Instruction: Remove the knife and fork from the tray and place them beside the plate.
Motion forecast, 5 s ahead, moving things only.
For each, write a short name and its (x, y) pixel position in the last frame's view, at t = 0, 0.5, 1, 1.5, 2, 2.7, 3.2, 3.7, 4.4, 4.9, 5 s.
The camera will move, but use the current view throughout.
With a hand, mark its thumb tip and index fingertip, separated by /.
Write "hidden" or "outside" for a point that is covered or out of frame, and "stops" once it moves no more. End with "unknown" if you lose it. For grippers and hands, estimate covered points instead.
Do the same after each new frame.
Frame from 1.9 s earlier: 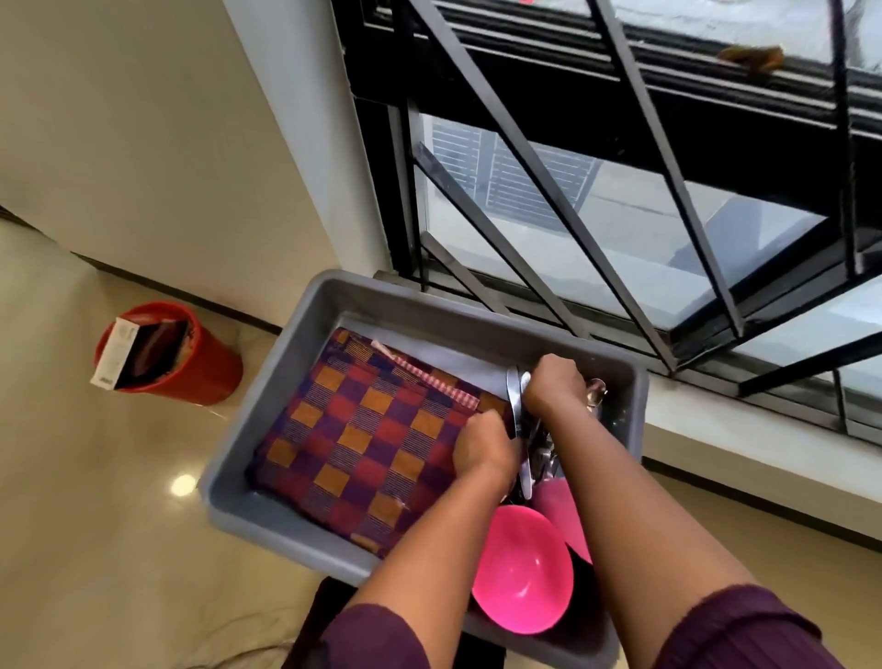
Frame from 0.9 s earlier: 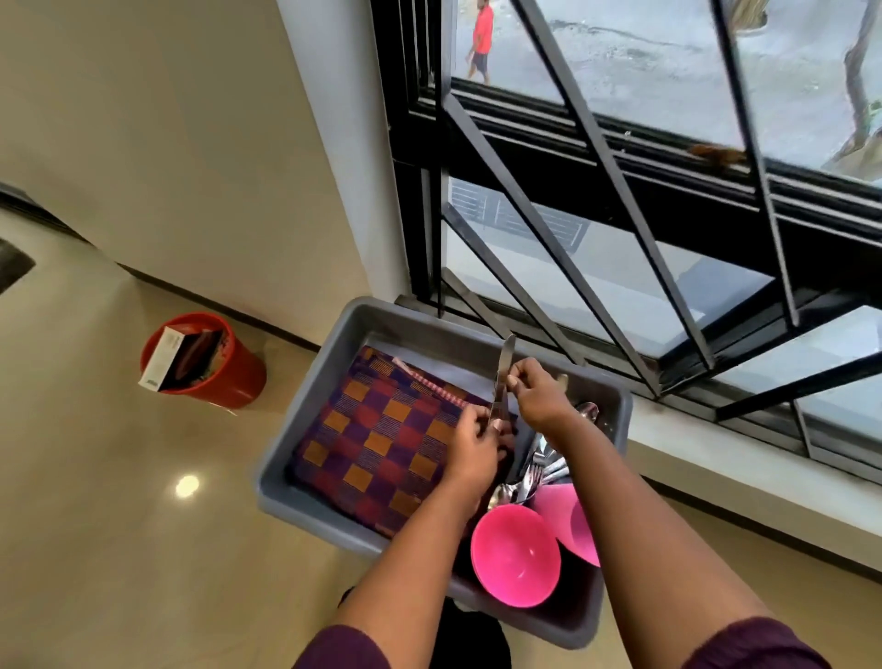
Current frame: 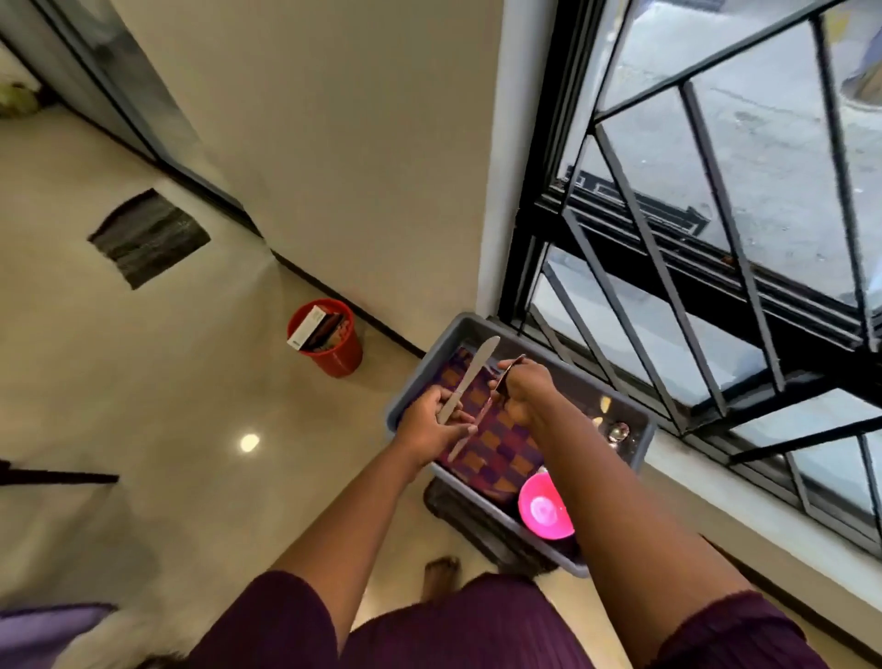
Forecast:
silver table knife: (467, 381) (393, 439) outside outside outside outside outside outside outside outside outside
silver table knife: (485, 410) (420, 451) (225, 655) outside outside outside outside outside outside outside outside
left hand: (470, 433)/(455, 414) (420, 482)/(405, 473) outside outside outside outside outside outside outside outside outside
right hand: (510, 380)/(495, 371) (409, 445)/(408, 451) outside outside outside outside outside outside outside outside outside

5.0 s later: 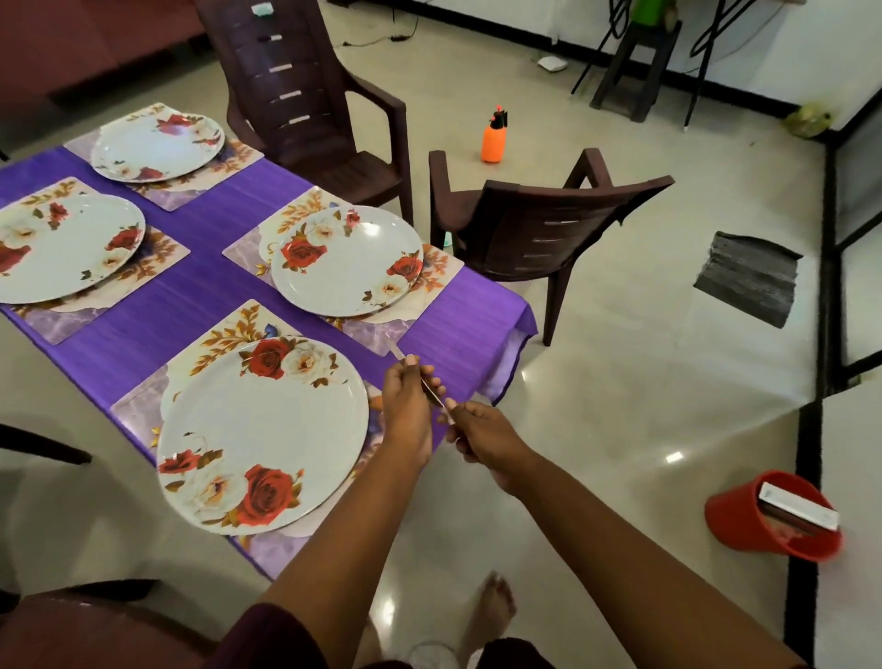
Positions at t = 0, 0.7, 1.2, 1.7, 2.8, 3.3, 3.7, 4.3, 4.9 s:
silver table knife: (426, 388) (477, 293) (442, 257) (440, 251) (315, 176) (283, 182) (284, 184) (287, 184) (292, 178)
left hand: (415, 359)/(428, 362) (426, 308)/(425, 313) (404, 307)/(400, 313) (407, 318)/(397, 324) (283, 249)/(276, 247) (255, 239)/(252, 241) (259, 241)/(255, 242) (262, 240)/(258, 240) (265, 228)/(254, 237)
right hand: (453, 396)/(444, 419) (482, 302)/(491, 321) (443, 274)/(458, 277) (439, 271)/(441, 277) (335, 195)/(332, 196) (308, 195)/(310, 199) (312, 197)/(313, 199) (310, 201)/(314, 201) (316, 185)/(318, 185)

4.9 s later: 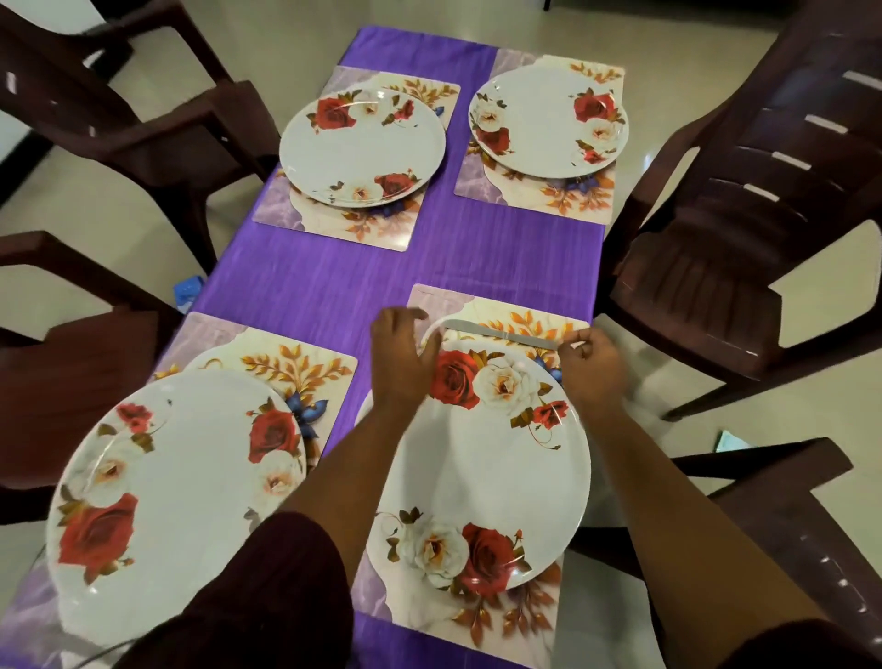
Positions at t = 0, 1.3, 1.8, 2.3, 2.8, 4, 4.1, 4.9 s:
silver table knife: (503, 335) (423, 530) hidden hidden hidden hidden hidden hidden
left hand: (435, 328)/(422, 320) outside outside outside outside outside outside outside
right hand: (566, 339)/(568, 341) outside outside outside outside outside outside outside

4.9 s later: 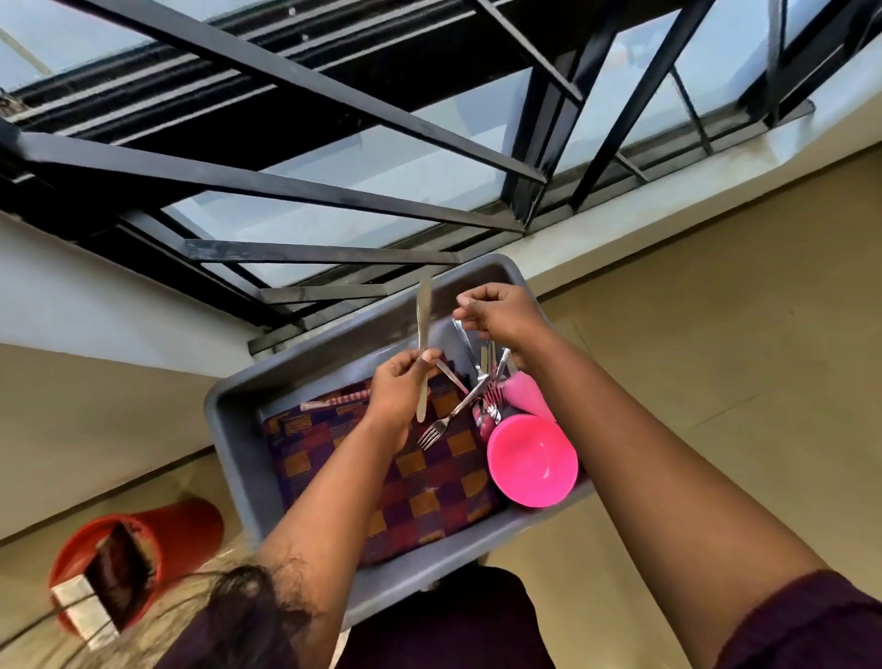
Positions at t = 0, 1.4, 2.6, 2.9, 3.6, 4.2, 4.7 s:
silver table knife: (423, 345) (574, 300) (582, 338) (574, 343) (480, 396) (224, 635) outside
silver table knife: hidden hidden (478, 336) (470, 332) (403, 400) outside outside
left hand: (429, 355)/(441, 356) (505, 349)/(517, 336) (490, 349)/(511, 342) (478, 337)/(488, 334) (393, 401)/(395, 376) outside outside
right hand: (467, 309)/(464, 306) (575, 286)/(572, 300) (582, 316)/(572, 329) (576, 321)/(565, 333) (476, 392)/(466, 389) (221, 623)/(191, 645) outside

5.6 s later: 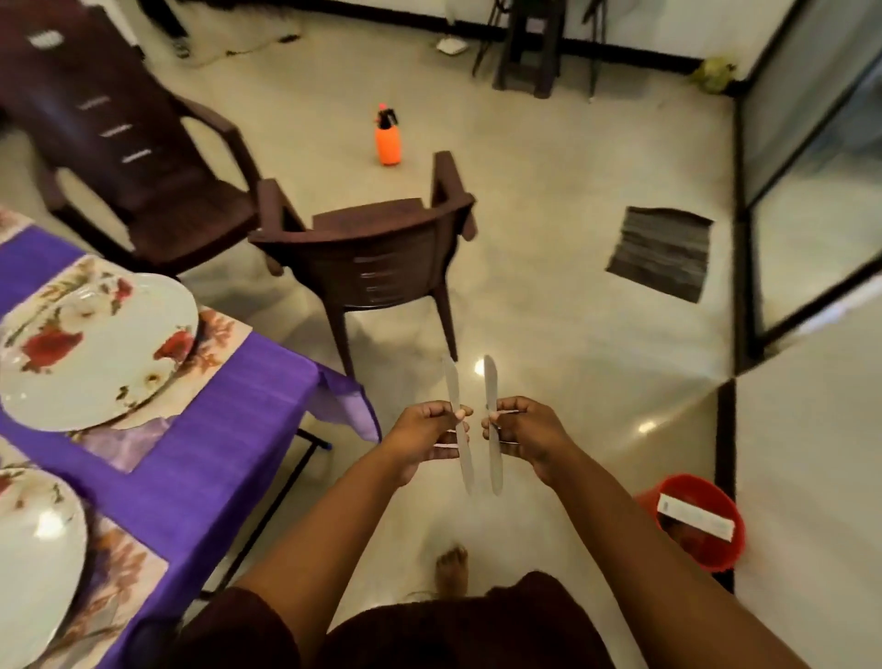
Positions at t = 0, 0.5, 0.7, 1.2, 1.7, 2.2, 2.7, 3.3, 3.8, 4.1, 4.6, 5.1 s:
silver table knife: (493, 423) (359, 347) (314, 333) (262, 369) (129, 552) outside outside outside outside outside outside outside
silver table knife: (459, 425) (332, 352) (294, 355) (252, 407) (108, 623) outside outside outside outside outside outside outside
left hand: (459, 410)/(465, 411) (333, 342)/(342, 344) (287, 343)/(298, 342) (236, 403)/(244, 400) (89, 617)/(91, 606) outside outside outside outside outside outside outside
right hand: (488, 419)/(485, 411) (364, 348)/(356, 348) (317, 333)/(310, 336) (260, 373)/(251, 377) (136, 546)/(119, 553) outside outside outside outside outside outside outside

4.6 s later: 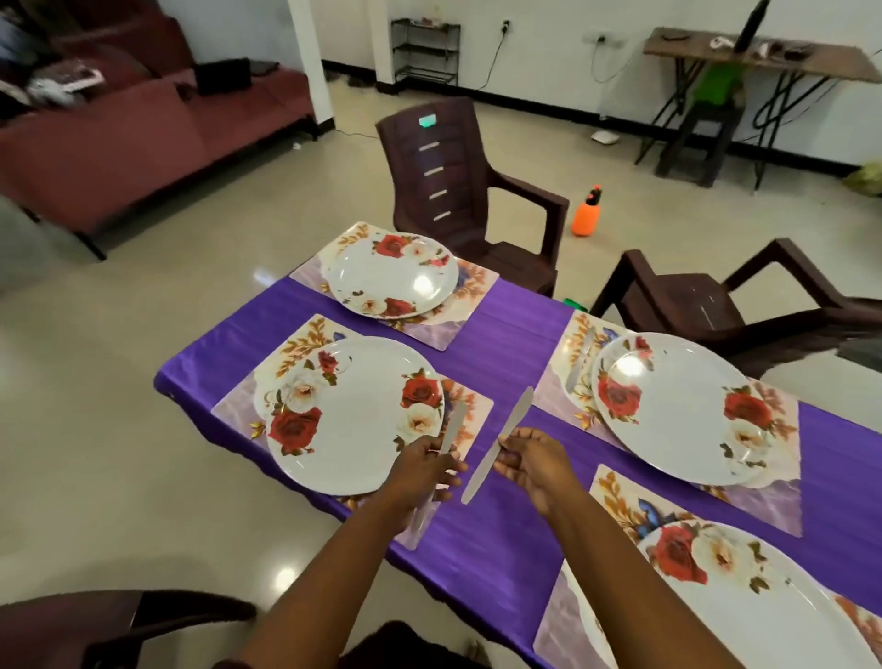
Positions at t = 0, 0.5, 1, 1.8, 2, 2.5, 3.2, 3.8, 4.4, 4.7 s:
silver table knife: (498, 444) (415, 386) (410, 401) (419, 449) (419, 463) (416, 461) (422, 464) (404, 445) (404, 445) hidden
silver table knife: (438, 466) (361, 392) (385, 360) (466, 385) (472, 395) (464, 412) (464, 414) (410, 382) (254, 313) (178, 264)
left hand: (455, 449)/(455, 448) (373, 382)/(378, 382) (402, 372)/(403, 368) (465, 411)/(472, 401) (460, 415)/(467, 410) (457, 429)/(466, 416) (462, 431)/(469, 416) (400, 385)/(408, 382) (235, 309)/(239, 309) (151, 265)/(153, 259)
right hand: (501, 443)/(499, 438) (433, 390)/(429, 385) (435, 413)/(437, 406) (436, 453)/(439, 449) (432, 468)/(438, 463) (427, 462)/(432, 461) (423, 481)/(436, 460) (429, 359)/(432, 367) (287, 282)/(291, 291) (220, 247)/(220, 254)

